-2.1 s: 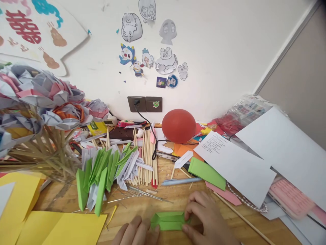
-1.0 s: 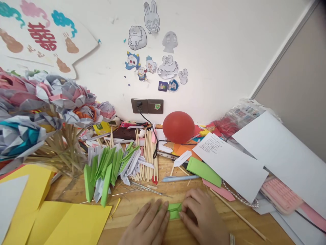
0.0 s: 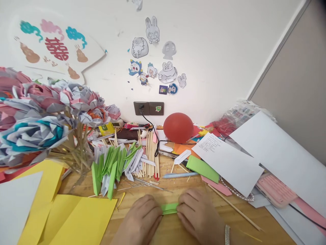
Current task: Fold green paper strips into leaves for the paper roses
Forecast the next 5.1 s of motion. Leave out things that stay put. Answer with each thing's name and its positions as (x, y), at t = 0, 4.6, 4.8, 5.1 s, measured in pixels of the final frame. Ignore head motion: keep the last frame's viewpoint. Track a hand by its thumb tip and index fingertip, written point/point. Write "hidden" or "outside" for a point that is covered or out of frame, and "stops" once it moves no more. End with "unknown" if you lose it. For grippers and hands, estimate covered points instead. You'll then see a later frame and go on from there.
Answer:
folded green paper leaf: (170, 208) (91, 166) stops
right hand: (179, 208)/(178, 215) (204, 173)/(203, 176) (204, 173)/(203, 178) (209, 179)/(203, 181)

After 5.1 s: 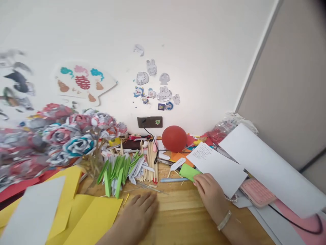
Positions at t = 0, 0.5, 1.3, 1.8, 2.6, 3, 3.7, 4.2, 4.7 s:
green paper strip: (191, 174) (167, 213) (172, 215) (173, 215) (174, 214) (174, 215) (166, 218) stops
left hand: (147, 210)/(159, 205) (159, 217)/(157, 226) (170, 236)/(172, 223) (169, 237)/(172, 223) (169, 241)/(172, 224) outside/(171, 225) (169, 228)/(167, 235) (168, 232)/(170, 239) (163, 231)/(167, 236)
right hand: (197, 181)/(192, 184) (176, 218)/(175, 224) (175, 213)/(175, 217) (175, 213)/(175, 215) (190, 225)/(185, 213) (182, 224)/(181, 208) (175, 222)/(173, 225) (175, 228)/(176, 231) (172, 230)/(173, 228)

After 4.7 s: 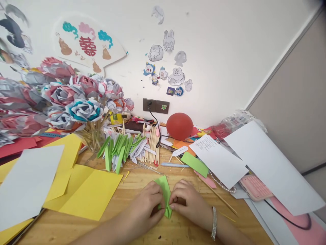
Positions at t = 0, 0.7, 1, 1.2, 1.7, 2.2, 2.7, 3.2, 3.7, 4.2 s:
green paper strip: (164, 195) (163, 193) (163, 193) (163, 193) (163, 193) (163, 193) (162, 191) (163, 193) (161, 188) (160, 191)
left hand: (161, 208)/(165, 213) (164, 203)/(162, 209) (164, 203)/(163, 207) (164, 203)/(163, 207) (163, 202)/(164, 205) (162, 200)/(163, 204) (164, 200)/(163, 204) (164, 202)/(163, 205) (164, 200)/(158, 197) (160, 199)/(161, 184)
right hand: (169, 208)/(170, 206) (168, 204)/(171, 205) (167, 203)/(170, 204) (168, 204)/(171, 203) (167, 205)/(170, 204) (167, 205)/(170, 204) (166, 210)/(169, 203) (168, 202)/(171, 200) stops

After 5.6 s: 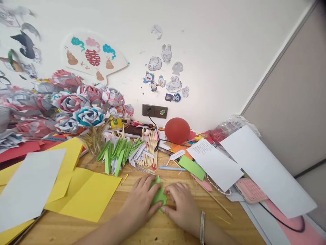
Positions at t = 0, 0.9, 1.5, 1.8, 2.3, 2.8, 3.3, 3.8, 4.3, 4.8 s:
left hand: (159, 199)/(162, 188) (159, 195)/(161, 203) (156, 204)/(162, 208) (157, 209)/(159, 212) (160, 202)/(160, 207) (161, 202)/(160, 203) (161, 200)/(161, 201) (161, 200)/(161, 201) (161, 200)/(160, 201) (148, 187)/(163, 176)
right hand: (164, 206)/(165, 196) (161, 221)/(161, 208) (165, 208)/(167, 209) (167, 208)/(166, 208) (164, 209)/(167, 203) (165, 204)/(168, 202) (165, 203)/(168, 202) (164, 210)/(167, 202) (167, 202)/(167, 199) (163, 211)/(168, 205)

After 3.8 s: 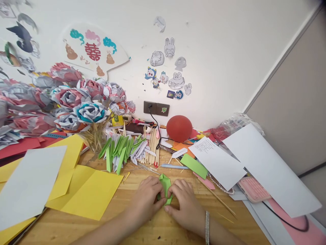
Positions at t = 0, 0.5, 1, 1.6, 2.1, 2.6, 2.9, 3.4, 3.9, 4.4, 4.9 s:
green paper strip: (165, 189) (165, 190) (166, 188) (166, 188) (166, 185) (166, 181) (166, 180) (166, 182) stops
left hand: (163, 199)/(163, 199) (164, 199)/(162, 199) (150, 185)/(166, 175) (153, 187)/(165, 183) (157, 183)/(158, 186) (157, 187)/(158, 188) (159, 184)/(158, 189) (158, 184)/(156, 192) (158, 185)/(157, 190) (155, 184)/(156, 187) (154, 190)/(162, 189)
right hand: (167, 209)/(170, 200) (170, 201)/(170, 198) (166, 209)/(171, 204) (171, 204)/(170, 202) (173, 193)/(177, 194) (178, 183)/(177, 186) (177, 182)/(175, 185) (175, 185)/(176, 189) (176, 185)/(178, 190) (177, 184)/(179, 189) (179, 185)/(180, 183)

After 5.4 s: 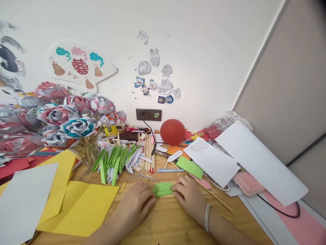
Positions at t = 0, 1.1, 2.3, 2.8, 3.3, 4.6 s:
green paper strip: (164, 189) (163, 198) (162, 200) (162, 200) (164, 198) (165, 198)
left hand: (153, 195)/(153, 200) (152, 192)/(152, 199) (151, 196)/(158, 195) (149, 198)/(160, 196) (148, 203)/(158, 197) (154, 196)/(154, 199)
right hand: (174, 191)/(172, 192) (172, 193)/(169, 194) (168, 194)/(167, 195) (169, 195)/(170, 195) (181, 194)/(173, 196) (169, 198)/(171, 195)

